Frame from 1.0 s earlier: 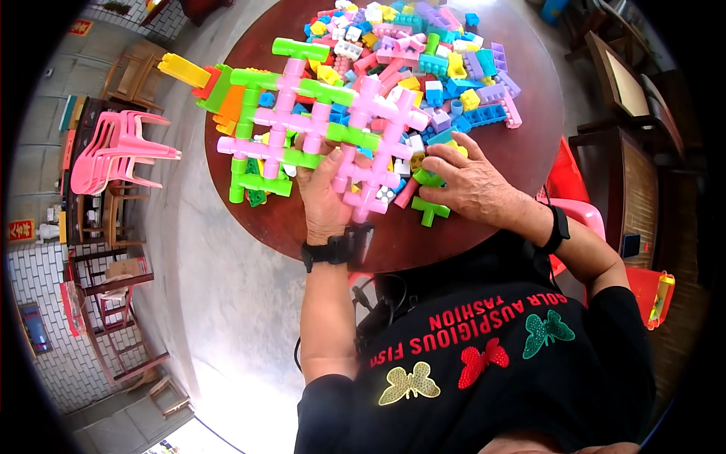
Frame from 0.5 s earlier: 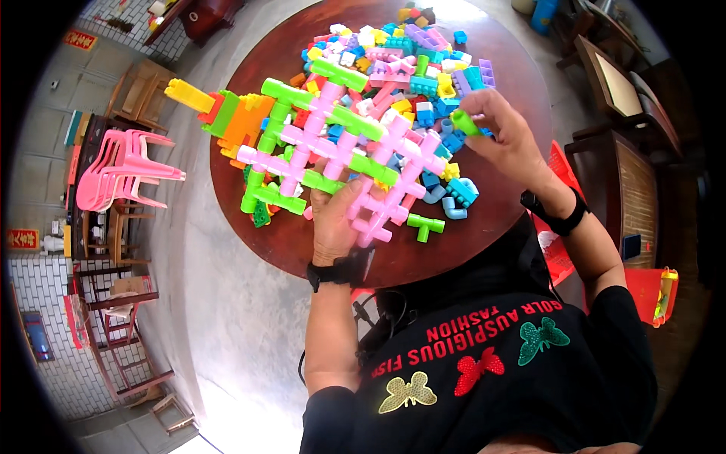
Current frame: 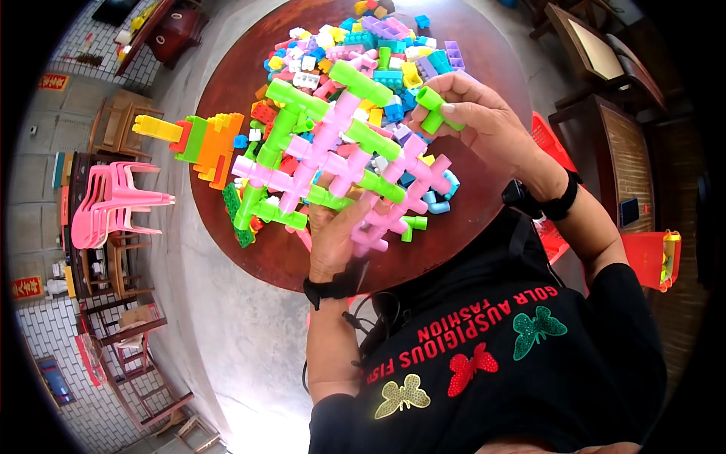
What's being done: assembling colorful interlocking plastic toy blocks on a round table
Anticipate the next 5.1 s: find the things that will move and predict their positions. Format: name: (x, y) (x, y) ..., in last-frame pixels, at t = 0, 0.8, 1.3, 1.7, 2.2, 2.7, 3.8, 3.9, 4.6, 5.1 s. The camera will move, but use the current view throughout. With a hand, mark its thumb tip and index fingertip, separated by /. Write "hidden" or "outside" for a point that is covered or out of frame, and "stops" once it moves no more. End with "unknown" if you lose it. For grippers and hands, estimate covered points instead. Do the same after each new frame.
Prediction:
pink and green pipe lattice: (338, 161) (349, 165) (356, 167) (355, 168) (353, 166) (331, 162) (202, 240) (202, 236) (200, 244) (202, 237)
green T-shaped pipe piece: (436, 110) (449, 141) (448, 143) (449, 151) (450, 148) (417, 131) (169, 192) (171, 187) (169, 192) (173, 184)
left hand: (369, 195)/(352, 163) (376, 200)/(366, 169) (381, 200)/(375, 168) (386, 203)/(379, 181) (385, 202)/(378, 181) (348, 194)/(342, 170) (202, 233)/(203, 220) (204, 230)/(205, 218) (205, 233)/(207, 224) (207, 227)/(207, 218)
right hand: (444, 106)/(422, 94) (435, 155)/(415, 153) (428, 175)/(424, 163) (429, 187)/(392, 155) (430, 176)/(394, 156) (441, 137)/(402, 113) (380, 114)/(364, 110) (375, 99)/(355, 98) (384, 69)/(362, 65) (405, 48)/(387, 46)

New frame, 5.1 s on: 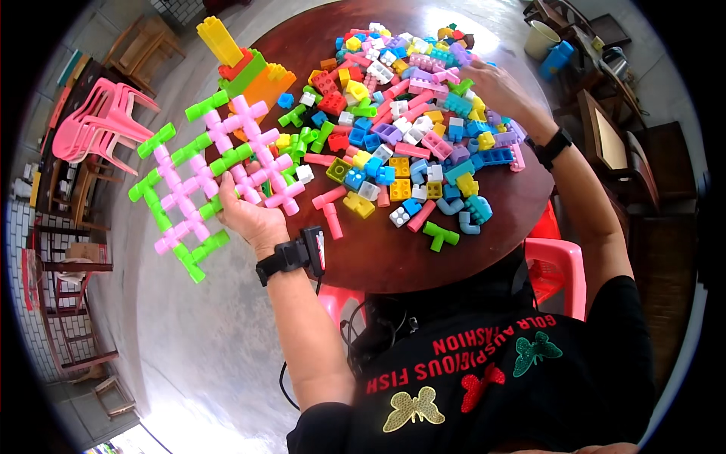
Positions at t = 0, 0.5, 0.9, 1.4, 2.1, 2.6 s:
pink and green pipe lattice: (213, 179) (320, 134) (382, 147) (395, 153) stops
green T-shaped pipe piece: (208, 107) (405, 100) (469, 153) (475, 168) stops
pink cross-shaped pipe piece: hidden hidden (483, 111) (480, 132) (477, 136) (478, 140)
left hand: (225, 170)/(226, 161) (345, 159)/(340, 138) (398, 186)/(397, 161) (407, 192)/(406, 161) (404, 195)/(404, 170) (404, 192)/(402, 163)
right hand: (474, 84)/(458, 76) (452, 71)/(445, 64) (500, 117)/(484, 109) (490, 145)/(476, 128) (485, 146)/(473, 127) (485, 150)/(479, 131)

